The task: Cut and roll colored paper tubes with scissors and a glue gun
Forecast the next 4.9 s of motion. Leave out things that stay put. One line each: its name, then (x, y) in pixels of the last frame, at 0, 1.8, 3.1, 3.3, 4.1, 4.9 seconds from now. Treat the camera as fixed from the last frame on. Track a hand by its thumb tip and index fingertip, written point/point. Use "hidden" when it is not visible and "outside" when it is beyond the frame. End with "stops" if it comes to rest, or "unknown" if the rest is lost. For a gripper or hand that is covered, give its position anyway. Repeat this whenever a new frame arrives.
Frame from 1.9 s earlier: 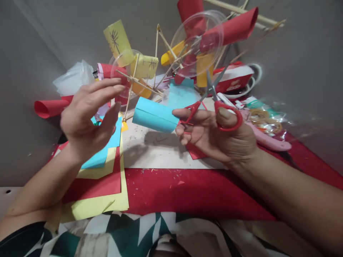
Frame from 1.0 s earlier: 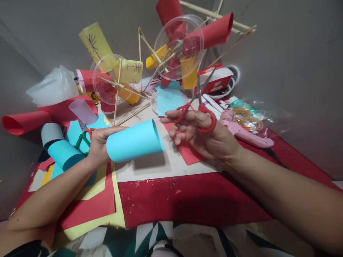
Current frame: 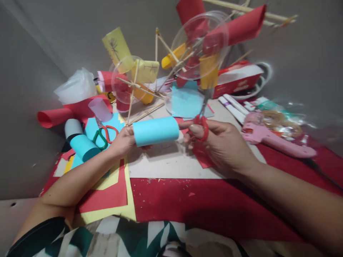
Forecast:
red-handled scissors: (202, 119) (213, 124) (241, 112) (233, 113) (224, 109) (215, 111)
light blue paper tube: (156, 132) (131, 143) (123, 126) (82, 107) (83, 116) (83, 116)
pink paper tube: (100, 110) (80, 166) (174, 145) (172, 146) (174, 141) (162, 129)
left hand: (150, 139)/(147, 141) (76, 126)/(72, 144) (122, 129)/(113, 137) (84, 109)/(77, 114) (133, 135)/(132, 113) (156, 130)/(162, 126)
right hand: (188, 124)/(181, 130) (200, 139)/(179, 137) (227, 122)/(202, 128) (221, 122)/(199, 129) (218, 112)/(201, 124) (200, 115)/(187, 121)

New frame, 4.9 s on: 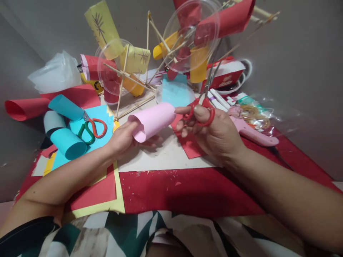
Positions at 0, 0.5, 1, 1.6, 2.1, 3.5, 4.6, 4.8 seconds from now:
red-handled scissors: (203, 102) (204, 95) (200, 98) (233, 89) (182, 121) (193, 113) (172, 125) (173, 124)
pink paper tube: (152, 121) (157, 113) (159, 101) (151, 133) (154, 149) (155, 119) (144, 112) (145, 112)
left hand: (145, 123)/(151, 120) (141, 112)/(145, 111) (145, 117)/(140, 103) (139, 116)/(137, 124) (153, 130)/(152, 121) (149, 120)/(151, 118) (134, 112)/(137, 107) (134, 113)/(138, 107)
right hand: (189, 105)/(176, 113) (198, 98)/(185, 108) (199, 103)/(187, 112) (220, 93)/(197, 104) (169, 135)/(162, 133) (173, 130)/(173, 124) (171, 133)/(181, 140) (171, 134)/(181, 140)

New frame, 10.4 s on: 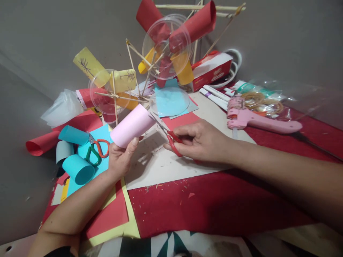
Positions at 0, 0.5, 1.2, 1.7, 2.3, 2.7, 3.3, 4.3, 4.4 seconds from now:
red-handled scissors: (168, 133) (170, 131) (170, 131) (169, 134) (169, 134) (176, 126) (178, 114) (172, 121) (174, 121)
pink paper tube: (133, 126) (130, 126) (134, 129) (136, 130) (137, 130) (136, 130) (148, 136) (142, 137) (142, 138)
left hand: (137, 139)/(136, 136) (129, 134)/(132, 132) (130, 135)/(135, 130) (135, 138)/(138, 130) (136, 139)/(137, 127) (141, 142)/(143, 137) (147, 155)/(132, 135) (154, 151)/(143, 133) (155, 151)/(142, 132)
right hand: (165, 146)/(186, 149) (166, 143)/(190, 146) (165, 144)/(193, 145) (167, 146)/(191, 148) (165, 146)/(189, 150) (163, 134)/(190, 143) (174, 118)/(172, 128) (164, 125)/(163, 133) (164, 125)/(165, 132)

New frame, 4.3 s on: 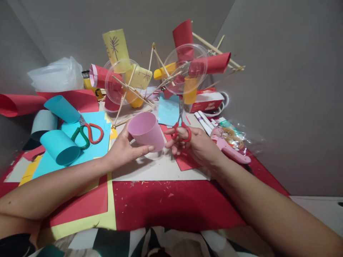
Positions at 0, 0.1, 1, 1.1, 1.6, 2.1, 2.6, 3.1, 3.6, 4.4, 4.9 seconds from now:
red-handled scissors: (180, 126) (181, 126) (184, 129) (183, 131) (182, 134) (179, 136) (177, 137) (177, 144) (172, 144) (168, 150) (167, 151)
pink paper tube: (147, 132) (146, 133) (149, 143) (150, 143) (151, 144) (148, 150) (150, 140) (147, 136) (140, 143) (143, 146) (143, 146)
left hand: (156, 148)/(147, 129) (156, 148)/(147, 128) (161, 162)/(152, 132) (161, 163)/(152, 132) (159, 164)/(153, 132) (161, 159)/(151, 135) (159, 156)/(154, 131) (154, 152)/(151, 128) (146, 158)/(145, 132) (149, 165)/(150, 133) (148, 166)/(151, 135)
right hand: (176, 126)/(165, 135) (175, 127)/(166, 134) (171, 135)/(182, 149) (169, 137)/(183, 150) (169, 139)/(180, 152) (167, 142)/(180, 152) (167, 146)/(187, 152) (164, 148)/(184, 154) (164, 151)/(188, 154) (166, 158)/(185, 162) (167, 159)/(186, 163)

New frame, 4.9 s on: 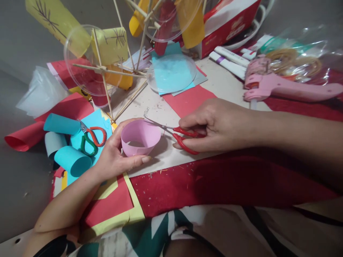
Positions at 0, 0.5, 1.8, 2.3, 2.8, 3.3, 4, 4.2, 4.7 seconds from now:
red-handled scissors: (175, 132) (175, 132) (174, 136) (173, 137) (175, 138) (174, 139) (174, 143) (174, 146) (174, 138)
pink paper tube: (140, 139) (140, 139) (141, 146) (140, 146) (142, 148) (143, 151) (143, 159) (145, 164) (142, 150)
left hand: (154, 161)/(146, 121) (151, 161)/(145, 123) (148, 171)/(147, 130) (145, 172)/(148, 131) (144, 176)/(148, 132) (143, 181)/(152, 137) (141, 188)/(155, 146) (140, 197)/(160, 152) (140, 170)/(147, 135)
right hand: (178, 142)/(205, 140) (178, 140)/(204, 139) (182, 143)/(205, 138) (181, 143)/(203, 141) (181, 144)/(206, 142) (182, 146)/(205, 145) (182, 149)/(204, 149) (183, 151)/(205, 149) (181, 143)/(203, 144)

